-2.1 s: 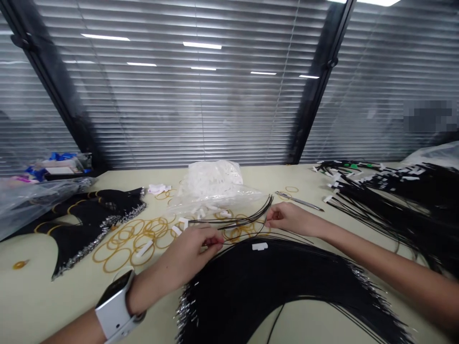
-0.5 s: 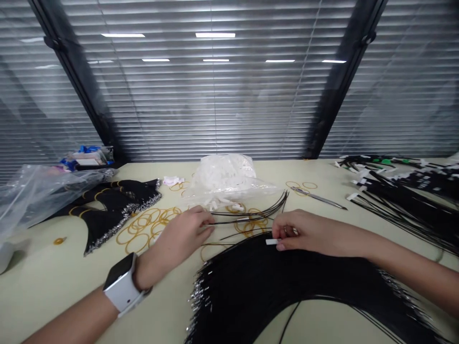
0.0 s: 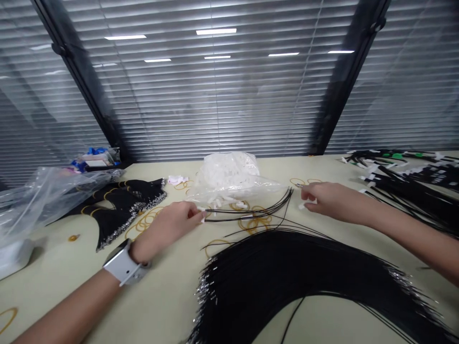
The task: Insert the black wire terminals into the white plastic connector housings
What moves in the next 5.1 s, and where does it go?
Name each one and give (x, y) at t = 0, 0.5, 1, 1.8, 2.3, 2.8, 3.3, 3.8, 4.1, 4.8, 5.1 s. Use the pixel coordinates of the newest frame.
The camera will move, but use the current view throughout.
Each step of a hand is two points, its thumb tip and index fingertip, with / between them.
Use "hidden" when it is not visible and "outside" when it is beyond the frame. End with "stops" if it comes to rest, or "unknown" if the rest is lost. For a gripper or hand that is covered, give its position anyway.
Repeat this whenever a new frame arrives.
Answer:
small white connector housing: (303, 204) (319, 204) stops
white connector with black wires attached: (247, 213) (247, 220) (237, 228) (231, 230) (231, 231) (232, 231) (233, 231) (233, 231) (231, 228) (231, 234) (232, 235)
few black wires with metal terminals: hidden hidden (230, 242) (236, 240) (241, 231) (241, 231) (242, 233) (243, 234) (238, 234) (236, 242) (232, 249)
left hand: (206, 213)/(196, 222) (215, 226)/(207, 225) (209, 237)/(209, 235) (211, 240)/(211, 234) (212, 241)/(213, 236) (213, 243)/(214, 235) (213, 242)/(213, 234) (214, 242)/(214, 235) (212, 238)/(214, 229) (220, 248)/(221, 260) (224, 254)/(226, 261)
right hand: (303, 203)/(304, 202) (241, 273)/(242, 276) (240, 248)/(234, 255) (240, 240)/(241, 246) (246, 231)/(246, 234) (248, 233)/(248, 237) (249, 235)/(251, 241) (249, 236)/(251, 242) (247, 238)/(242, 240) (243, 242)/(242, 246) (240, 248)/(240, 254)

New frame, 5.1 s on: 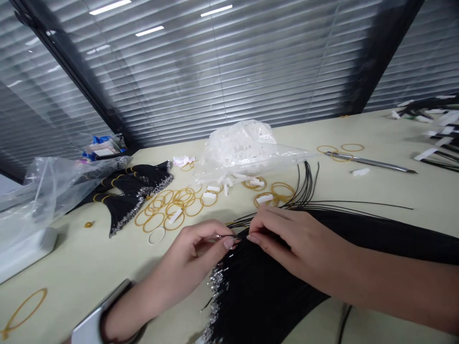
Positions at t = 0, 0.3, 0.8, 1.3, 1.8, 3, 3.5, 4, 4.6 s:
white connector with black wires attached: (245, 220) (246, 220) (250, 212) (252, 217) (251, 221) (246, 235) stops
few black wires with metal terminals: (247, 235) (249, 232) (256, 221) (255, 227) (255, 231) (251, 237) (252, 235) (252, 238) (250, 252)
left hand: (236, 241)/(239, 248) (236, 241)/(240, 244) (231, 231)/(236, 224) (232, 233)/(234, 217) (233, 237)/(238, 227) (239, 249)/(252, 237) (236, 240)/(245, 229) (238, 242)/(247, 231) (238, 246)/(247, 234)
right hand: (256, 234)/(256, 240) (261, 234)/(260, 241) (265, 222)/(269, 230) (265, 228)/(267, 234) (263, 232)/(265, 239) (262, 239)/(263, 246) (267, 236)/(269, 243) (262, 237)/(266, 243) (258, 249)/(262, 253)

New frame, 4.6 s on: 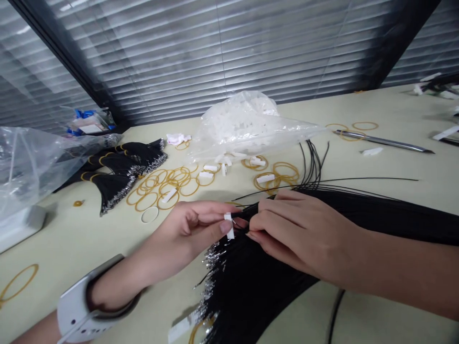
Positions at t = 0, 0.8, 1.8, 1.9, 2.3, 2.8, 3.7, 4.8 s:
white connector with black wires attached: (244, 212) (242, 216) (251, 186) (249, 186) (250, 192) (252, 195) (252, 201) (244, 196)
single black wire with metal terminal: hidden hidden hidden hidden (248, 210) (251, 227) (252, 227) hidden
left hand: (233, 226)/(244, 214) (239, 231)/(246, 215) (215, 201)/(217, 191) (215, 201)/(217, 191) (220, 208)/(223, 198) (224, 212)/(227, 203) (227, 219)/(231, 211) (221, 210)/(225, 202)
right hand: (256, 229)/(259, 233) (255, 225)/(258, 231) (255, 225)/(255, 232) (254, 224)/(258, 231) (259, 209)/(260, 215) (260, 227)/(262, 234) (260, 226)/(262, 233) (254, 233)/(258, 240)

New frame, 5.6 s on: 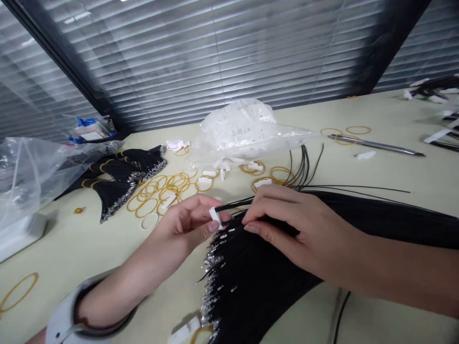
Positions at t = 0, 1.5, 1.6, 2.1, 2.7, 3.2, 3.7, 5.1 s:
left hand: (224, 222)/(224, 211) (227, 228)/(223, 210) (228, 227)/(223, 210) (228, 231)/(226, 217) (232, 231)/(231, 218) (235, 230)/(232, 212) (236, 232)/(232, 215) (394, 293)/(323, 190)
right hand: (253, 224)/(248, 228) (256, 227)/(260, 233) (256, 226)/(259, 233) (255, 226)/(256, 234) (256, 233)/(257, 239) (253, 226)/(253, 234) (254, 230)/(253, 235) unknown

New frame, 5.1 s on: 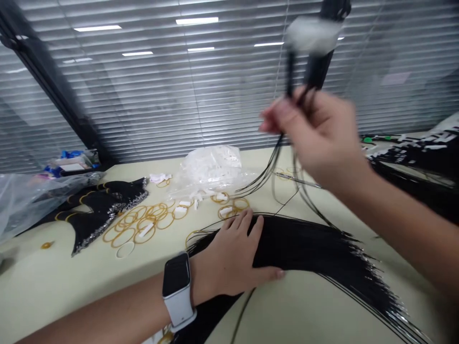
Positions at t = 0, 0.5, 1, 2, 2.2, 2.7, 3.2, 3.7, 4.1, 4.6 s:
white connector with black wires attached: (293, 129) (352, 163) (378, 178) hidden hidden hidden hidden hidden hidden hidden
white plastic connector housing: hidden hidden hidden (183, 208) (183, 215) (178, 230) (183, 234) (184, 229) stops
few black wires with metal terminals: hidden hidden hidden hidden hidden (202, 232) (202, 237) (212, 220) stops
left hand: (288, 279)/(262, 216) (282, 272)/(263, 217) (260, 249)/(251, 203) (182, 212)/(186, 214) (185, 216)/(189, 217) (180, 224)/(181, 226) (183, 231)/(184, 231) (183, 227)/(185, 224) stops

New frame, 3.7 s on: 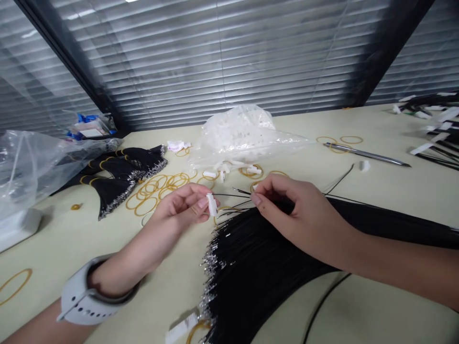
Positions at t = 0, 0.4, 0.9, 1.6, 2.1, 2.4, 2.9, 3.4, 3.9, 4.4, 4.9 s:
white plastic connector housing: (212, 204) (210, 204) (209, 203) (209, 204) (214, 211) (219, 216) (232, 231) (232, 232) (232, 235) (238, 238) (222, 219)
few black wires with metal terminals: (251, 195) (254, 193) (252, 197) (251, 198) (251, 198) (248, 201) (243, 219) (242, 227) (243, 224) (245, 223) (244, 208)
left hand: (212, 201)/(212, 197) (213, 201)/(212, 200) (209, 200)/(209, 199) (212, 200)/(210, 200) (217, 207)/(215, 208) (222, 212)/(222, 212) (232, 224)/(233, 222) (233, 228)/(234, 225) (233, 230)/(234, 226) (239, 232)/(239, 231) (222, 217)/(220, 214)
right hand: (257, 199)/(261, 207) (259, 198)/(263, 207) (256, 202)/(262, 212) (257, 203)/(263, 212) (257, 203)/(262, 212) (255, 205)/(259, 213) (250, 220)/(251, 226) (250, 227)/(252, 235) (251, 223)/(252, 229) (251, 223)/(254, 228) (254, 209)/(246, 214)

